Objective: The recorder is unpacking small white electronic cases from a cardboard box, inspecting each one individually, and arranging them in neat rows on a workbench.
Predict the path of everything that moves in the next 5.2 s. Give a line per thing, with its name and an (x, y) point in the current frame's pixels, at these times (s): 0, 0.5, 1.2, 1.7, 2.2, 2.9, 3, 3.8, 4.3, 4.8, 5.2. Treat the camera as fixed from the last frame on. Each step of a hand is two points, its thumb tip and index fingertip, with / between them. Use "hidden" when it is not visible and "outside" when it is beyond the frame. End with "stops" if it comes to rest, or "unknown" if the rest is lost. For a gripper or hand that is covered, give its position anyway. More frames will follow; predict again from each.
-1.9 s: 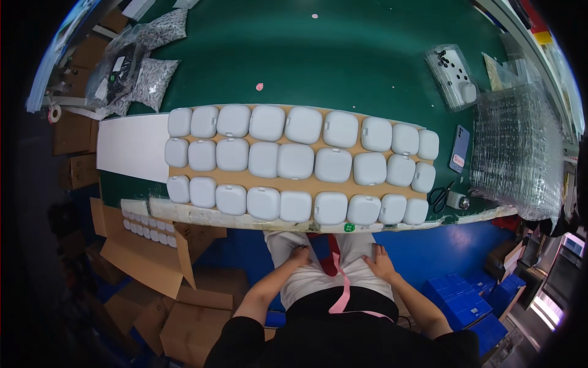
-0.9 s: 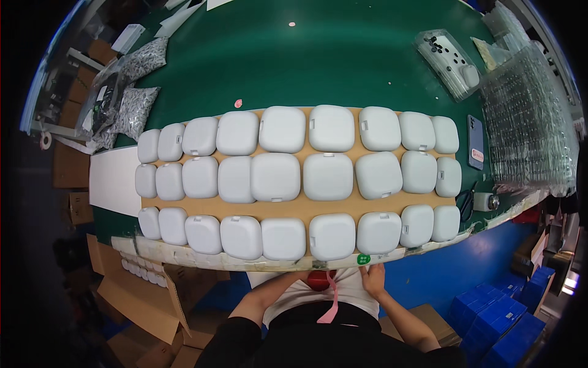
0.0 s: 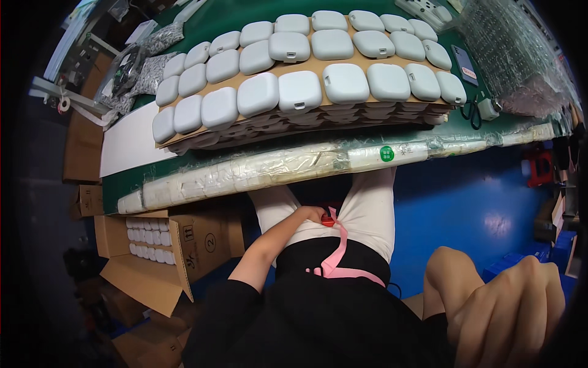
white rounded square case: (289, 47) (289, 47) (289, 47) (289, 47) (289, 47) (287, 54) (289, 54) (300, 39) stops
white rounded square case: (300, 91) (300, 91) (300, 91) (300, 91) (300, 91) (300, 91) (300, 91) (301, 96) (305, 98) (305, 95) (302, 76)
left hand: (323, 229)/(321, 222) (323, 231)/(324, 225) (273, 224)/(272, 220) (279, 230)/(288, 232) (271, 221)/(275, 222) (220, 151)/(210, 130) (233, 133)/(220, 105) (249, 111)/(247, 78) (250, 114)/(246, 80) (252, 118)/(242, 77) (215, 117)/(183, 92)

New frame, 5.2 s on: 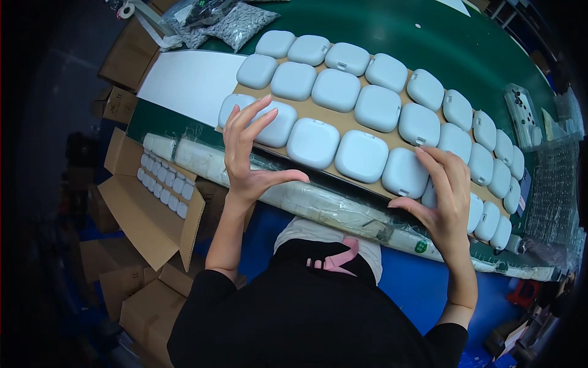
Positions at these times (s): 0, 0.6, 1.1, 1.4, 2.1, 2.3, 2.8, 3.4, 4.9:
white rounded square case: (501, 233) (501, 233) (506, 201) (512, 220) (443, 229) (440, 222) (444, 227) (456, 235) (482, 228)
left hand: (311, 166)/(285, 118) (319, 146)/(307, 111) (414, 203)/(413, 189) (445, 232)/(457, 223) (439, 239)/(449, 227) (432, 235)/(442, 220) (437, 221)/(447, 217) (445, 226)/(448, 229) (439, 222)/(439, 229)
right hand: (397, 199)/(421, 154) (487, 207)/(516, 188) (496, 214)/(518, 191) (497, 230)/(530, 207) (435, 230)/(483, 221) (430, 234)/(483, 221) (423, 252)/(477, 215) (435, 261)/(466, 221) (502, 238)/(481, 204)

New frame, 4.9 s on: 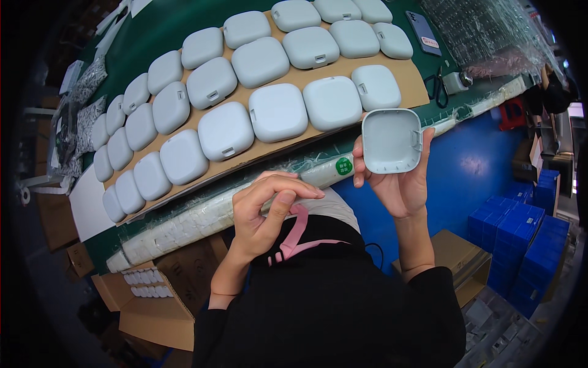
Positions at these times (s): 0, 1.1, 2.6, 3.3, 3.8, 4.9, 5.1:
white rounded square case: (392, 141) (415, 77) (407, 84) stops
white rounded square case: (377, 87) (377, 87) (349, 164) (335, 180) (341, 184) (352, 181) (388, 146)
left hand: (298, 194)/(313, 195) (305, 187)/(319, 192) (335, 197)/(338, 170) (308, 194)/(328, 163) (296, 191)/(324, 168) (315, 203)/(326, 174) (299, 199)/(314, 174)
right hand: (435, 131)/(365, 116) (418, 102)/(417, 62) (342, 180)/(376, 145) (325, 224)/(373, 139) (334, 231)/(336, 150) (371, 212)/(352, 133) (426, 153)/(370, 104)

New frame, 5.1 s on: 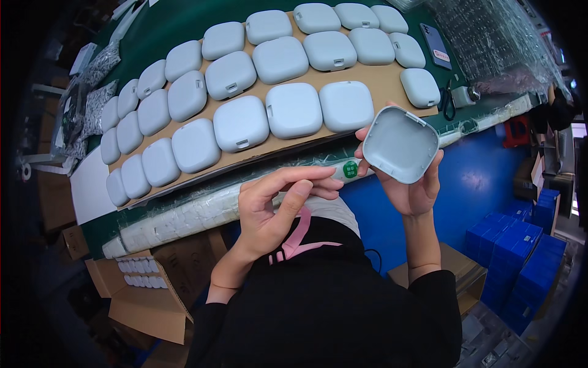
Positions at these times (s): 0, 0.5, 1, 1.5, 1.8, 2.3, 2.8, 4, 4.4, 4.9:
white rounded square case: (401, 144) (406, 128) (402, 90) (386, 91) stops
white rounded square case: (346, 106) (346, 106) (346, 106) (346, 106) (347, 106) (347, 148) (332, 181) (351, 172) (354, 165) (378, 163)
left hand: (314, 188)/(330, 166) (305, 176)/(323, 162) (305, 178)/(324, 165) (304, 177)/(320, 163) (310, 175)/(325, 161) (331, 179)/(329, 152) (323, 205)/(322, 171) (323, 175)/(343, 159) (338, 204)/(344, 167) (342, 210)/(353, 188)
right hand: (435, 154)/(385, 105) (440, 126)/(391, 98) (403, 121)/(414, 67) (388, 117)/(387, 69) (364, 129)/(358, 80) (359, 156)/(368, 133) (349, 181)/(380, 166) (357, 212)/(361, 141) (357, 192)/(358, 141) (370, 199)/(382, 127)

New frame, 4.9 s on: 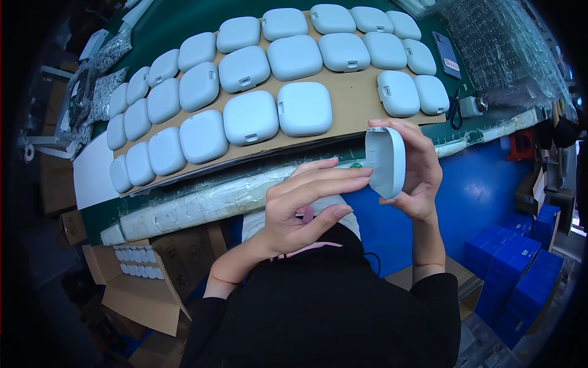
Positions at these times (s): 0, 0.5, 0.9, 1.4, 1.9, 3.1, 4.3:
white rounded square case: (385, 162) (418, 124) (414, 120) (376, 104) (338, 103) stops
white rounded square case: (304, 109) (304, 109) (304, 109) (304, 109) (304, 109) (317, 181) (325, 179)
left hand: (349, 205)/(360, 184) (302, 179)/(317, 173) (299, 175)/(315, 167) (292, 179)/(307, 170) (281, 186)/(295, 176) (302, 222)/(300, 185) (285, 181)/(313, 171)
right hand: (376, 197)/(392, 126) (448, 138)/(400, 94) (423, 150)/(411, 98) (375, 134)/(386, 83) (351, 130)/(341, 81) (309, 191)/(324, 159) (323, 221)/(314, 152)

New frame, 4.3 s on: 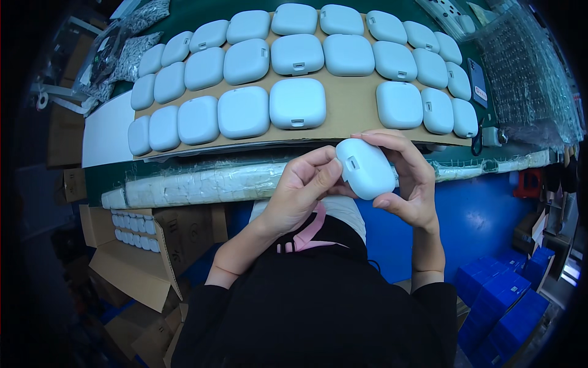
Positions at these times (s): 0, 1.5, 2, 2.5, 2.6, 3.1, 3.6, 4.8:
white rounded square case: (366, 168) (404, 126) (401, 116) (354, 98) (351, 101) (341, 103) stops
white rounded square case: (297, 103) (297, 103) (297, 103) (297, 103) (297, 103) (297, 108) (319, 152) (329, 168)
right hand: (362, 207)/(367, 138) (437, 129)/(396, 94) (432, 135)/(401, 82) (353, 130)/(359, 77) (354, 131)/(354, 80) (301, 134)/(304, 90) (296, 195)/(318, 126) (295, 224)/(326, 146)

